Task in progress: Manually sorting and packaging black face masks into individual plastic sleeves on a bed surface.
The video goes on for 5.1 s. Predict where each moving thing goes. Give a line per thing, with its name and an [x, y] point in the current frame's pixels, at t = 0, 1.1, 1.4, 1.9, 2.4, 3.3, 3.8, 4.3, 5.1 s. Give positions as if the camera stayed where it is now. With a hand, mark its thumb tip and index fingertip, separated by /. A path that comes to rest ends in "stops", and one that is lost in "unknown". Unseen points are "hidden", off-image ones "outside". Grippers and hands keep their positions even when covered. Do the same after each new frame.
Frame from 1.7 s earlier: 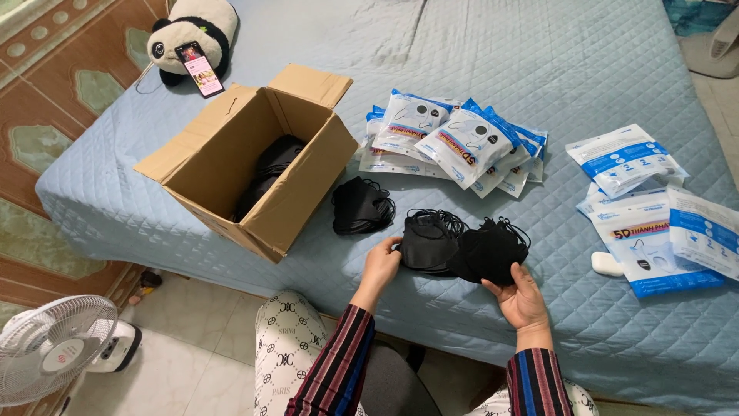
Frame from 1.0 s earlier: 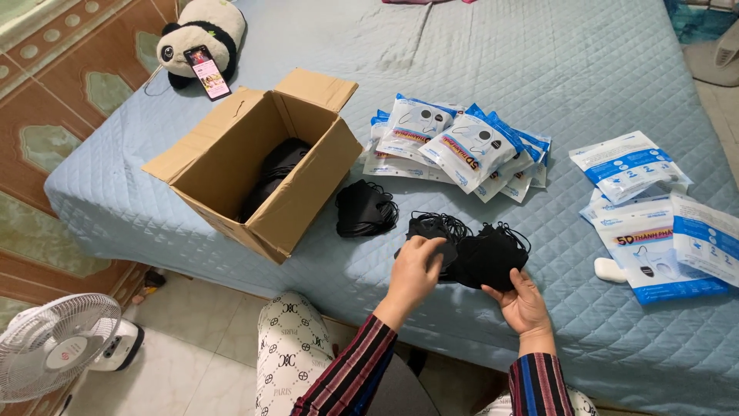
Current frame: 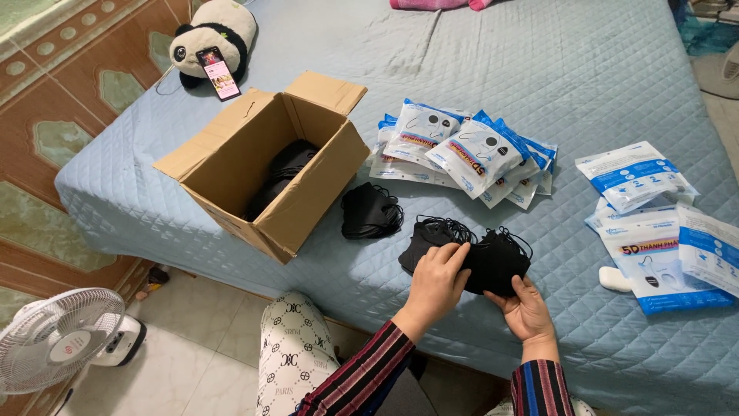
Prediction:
black face mask: hidden [485, 257] [443, 227] [433, 242] [434, 247] hidden hidden hidden hidden
black face mask: hidden hidden hidden hidden hidden [489, 264] [475, 248] [430, 229] hidden
left hand: [467, 269]/[468, 245] [455, 261]/[457, 255] [415, 236]/[417, 229] [407, 249]/[406, 242] [412, 251]/[404, 240] [474, 265]/[469, 254] [444, 248]/[445, 242] [403, 234]/[402, 227] [441, 254]/[437, 244]

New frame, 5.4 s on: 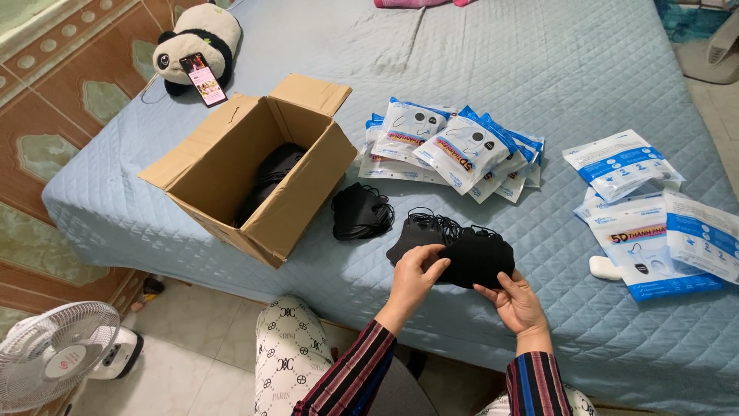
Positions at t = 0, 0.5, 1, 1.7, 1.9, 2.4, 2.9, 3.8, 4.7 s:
black face mask: hidden [470, 257] [436, 225] [426, 242] [424, 243] hidden hidden hidden hidden
black face mask: hidden hidden hidden hidden hidden hidden hidden [447, 240] [426, 239]
left hand: [447, 261]/[442, 248] [435, 257]/[437, 253] [405, 239]/[407, 231] [400, 258]/[400, 249] [401, 255]/[394, 243] [450, 261]/[451, 244] [455, 270]/[454, 244] [412, 239]/[411, 234] [398, 252]/[395, 244]
right hand: [503, 274]/[501, 261] [508, 271]/[502, 260] [514, 268]/[503, 258] [514, 271]/[506, 260] [513, 271]/[505, 261] [510, 271]/[503, 262] [510, 271]/[502, 262] [512, 269]/[501, 258] [519, 268]/[508, 257]

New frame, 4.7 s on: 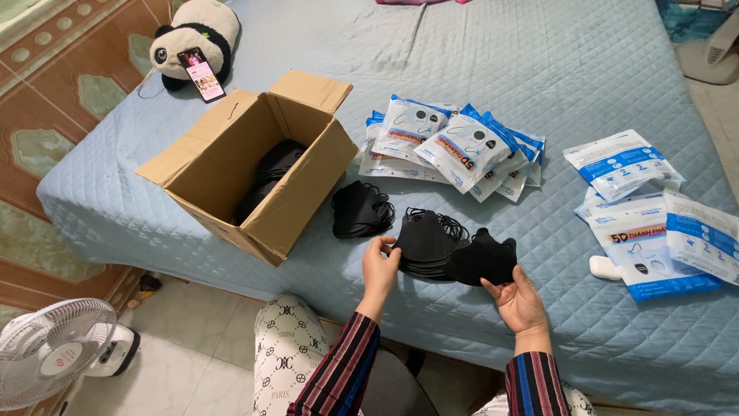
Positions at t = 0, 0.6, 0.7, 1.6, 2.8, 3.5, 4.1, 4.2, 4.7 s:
black face mask: hidden hidden hidden [471, 250] [435, 234] hidden hidden hidden hidden
black face mask: hidden hidden hidden hidden hidden [480, 265] [474, 261] [474, 260] [434, 225]
left hand: [398, 250]/[394, 242] [415, 251]/[414, 245] [422, 249]/[420, 244] [439, 249]/[440, 247] [445, 256]/[444, 257] [456, 266]/[456, 266] [441, 257]/[444, 259] [443, 257]/[445, 260] [403, 237]/[409, 235]
right hand: [517, 267]/[507, 255] [516, 268]/[505, 259] [515, 268]/[505, 258] [500, 275]/[498, 259] [515, 270]/[507, 260] [517, 270]/[509, 271] [509, 271]/[502, 268] [509, 272]/[502, 269] [517, 268]/[510, 263]

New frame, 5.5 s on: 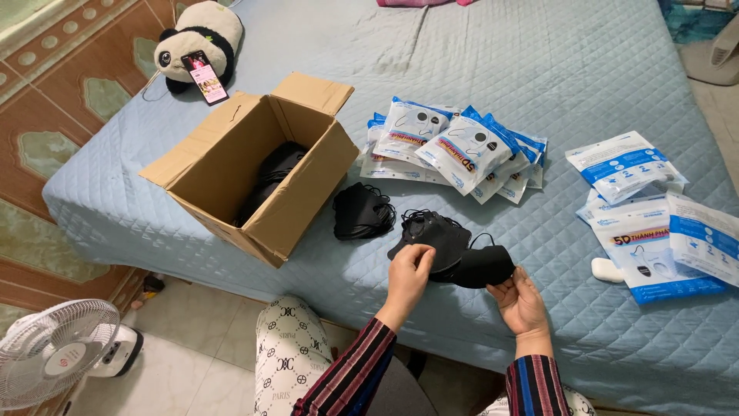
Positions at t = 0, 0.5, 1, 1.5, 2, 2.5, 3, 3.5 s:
stack of black face masks: [434, 240] [434, 240] [434, 240] [434, 240] [425, 239] [435, 255] [431, 262] [443, 276]
left hand: [432, 252]/[434, 252] [460, 270]/[459, 266] [446, 261]/[446, 254] [408, 248]/[391, 238] [429, 251]/[407, 243] [444, 267]/[430, 248] [437, 277]/[428, 249] [424, 260]/[413, 240]
right hand: [518, 269]/[512, 268] [517, 270]/[508, 265] [517, 270]/[505, 263] [503, 257]/[503, 243] [451, 252]/[461, 240] [451, 268]/[493, 236] [438, 274]/[450, 241] [463, 262]/[463, 251]

